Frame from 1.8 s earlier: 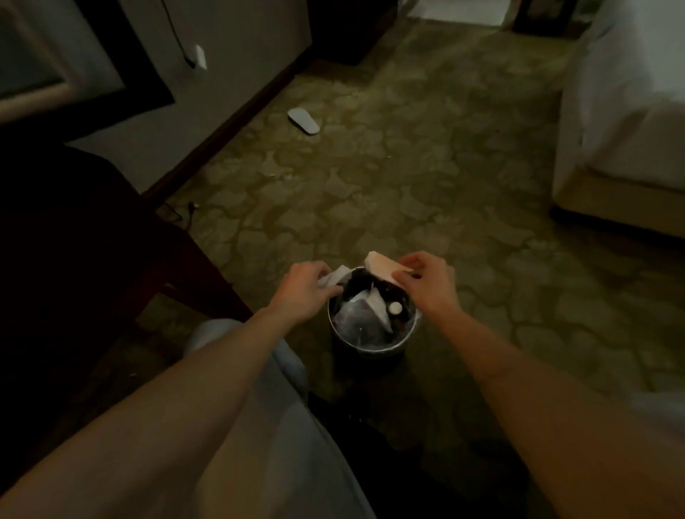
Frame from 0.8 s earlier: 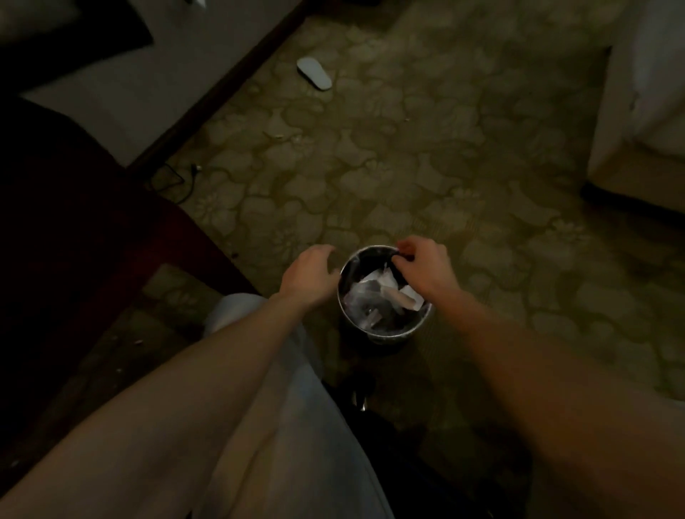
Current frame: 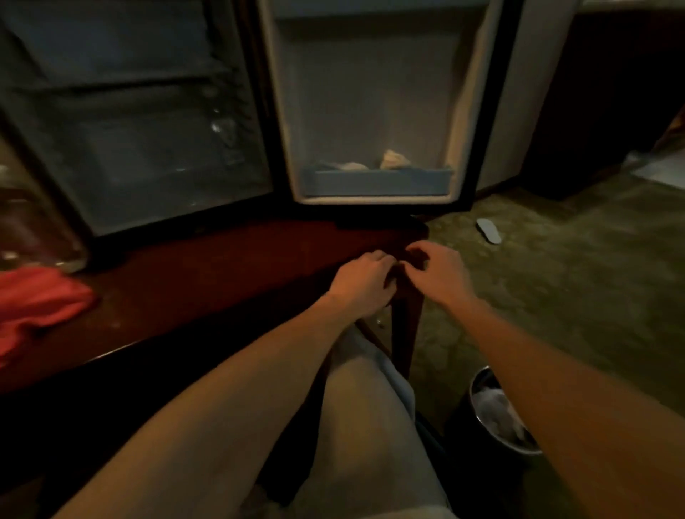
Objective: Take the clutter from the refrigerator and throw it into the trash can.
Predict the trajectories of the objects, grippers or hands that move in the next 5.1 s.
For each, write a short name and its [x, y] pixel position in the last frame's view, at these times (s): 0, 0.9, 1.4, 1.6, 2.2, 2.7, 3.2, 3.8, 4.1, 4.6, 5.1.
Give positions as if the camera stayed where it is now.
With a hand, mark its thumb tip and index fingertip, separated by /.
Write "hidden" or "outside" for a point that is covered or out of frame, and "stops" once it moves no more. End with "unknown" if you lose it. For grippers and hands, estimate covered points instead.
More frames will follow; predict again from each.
white paper strip: hidden [67, 63] [67, 63] [78, 62] [106, 60] [163, 107] [306, 204] [470, 294] [505, 355] [507, 395] [495, 398]
bent white paper scrap: hidden [199, 67] [199, 67] [192, 64] [165, 57] [199, 112] [334, 214] [512, 304] [563, 381] [549, 410] [526, 413]
left hand: [395, 278]/[395, 265] [114, 182]/[102, 168] [100, 80]/[85, 56] [101, 59]/[90, 47] [93, 70]/[107, 51] [164, 99]/[163, 106] [301, 208]/[295, 204] [472, 295]/[468, 291] [517, 351]/[509, 350] [517, 395]/[514, 382] [502, 362]/[501, 352]
right hand: [401, 264]/[406, 249] [168, 155]/[177, 132] [171, 58]/[179, 40] [172, 52]/[183, 57] [189, 54]/[171, 42] [208, 111]/[211, 112] [338, 209]/[343, 211] [516, 307]/[513, 297] [571, 377]/[570, 372] [552, 407]/[556, 396] [536, 378]/[538, 366]

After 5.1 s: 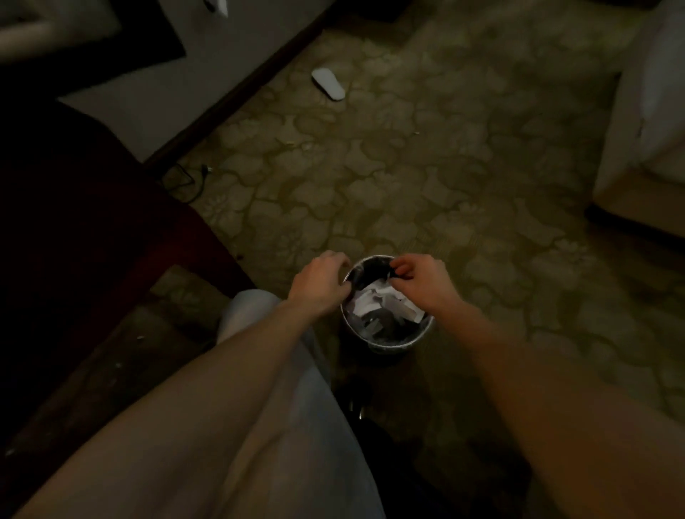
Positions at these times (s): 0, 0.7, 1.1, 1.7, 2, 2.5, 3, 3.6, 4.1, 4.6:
left hand: [351, 281]/[349, 266] outside unknown
right hand: [392, 282]/[392, 264] outside unknown

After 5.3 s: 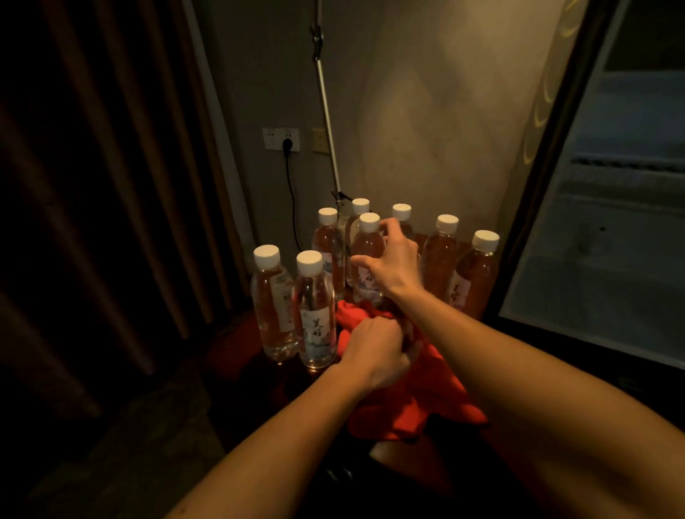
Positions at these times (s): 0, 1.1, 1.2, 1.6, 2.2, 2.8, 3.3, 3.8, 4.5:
clear water bottle with white cap: [367, 261] [412, 299] [412, 299] hidden hidden hidden hidden hidden hidden
red towel: [412, 380] [442, 376] stops
left hand: [418, 339]/[405, 336] outside outside outside outside unknown
right hand: [350, 261]/[374, 235] outside outside unknown

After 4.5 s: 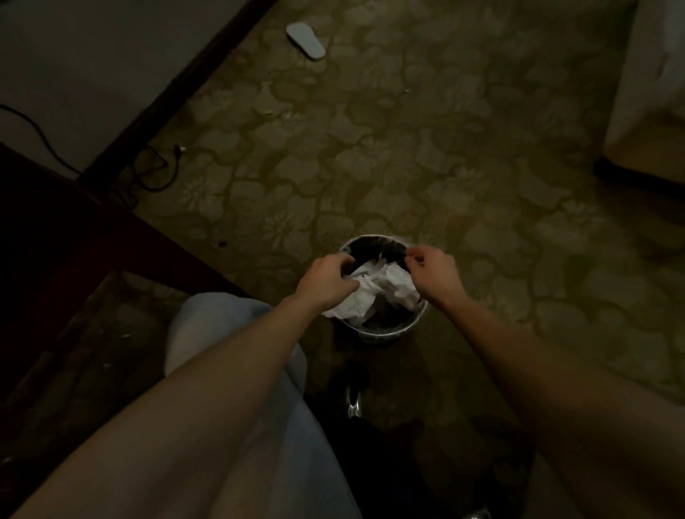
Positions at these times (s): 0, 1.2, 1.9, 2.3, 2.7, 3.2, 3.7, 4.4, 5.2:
large crumpled white tissue: hidden hidden hidden hidden hidden hidden outside [321, 314] [351, 298]
large crumpled white tissue: hidden hidden hidden hidden hidden hidden outside [379, 293] [387, 284]

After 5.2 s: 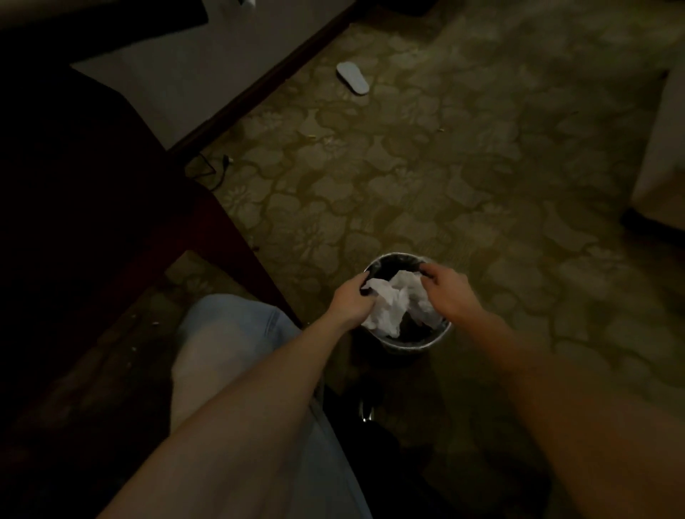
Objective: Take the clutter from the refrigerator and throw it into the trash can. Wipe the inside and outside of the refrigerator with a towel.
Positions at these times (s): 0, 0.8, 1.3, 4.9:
large crumpled white tissue: [384, 305] [314, 426] hidden hidden
large crumpled white tissue: [420, 295] [337, 413] hidden hidden
left hand: [375, 299]/[371, 274] [117, 304]/[106, 240] unknown
right hand: [425, 275]/[420, 264] [141, 246]/[162, 199] unknown

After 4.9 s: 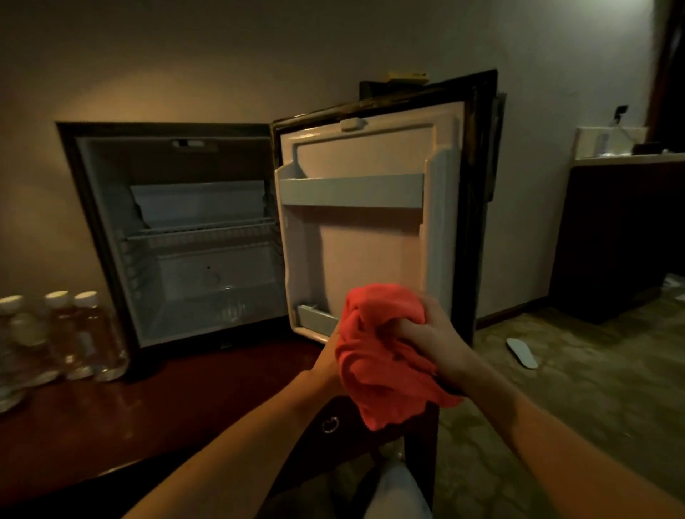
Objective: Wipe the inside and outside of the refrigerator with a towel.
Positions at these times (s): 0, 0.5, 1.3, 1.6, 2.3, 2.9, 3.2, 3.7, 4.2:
red towel: hidden outside [117, 364] [112, 348] [86, 260] [114, 223] [104, 190] [171, 188] [171, 213]

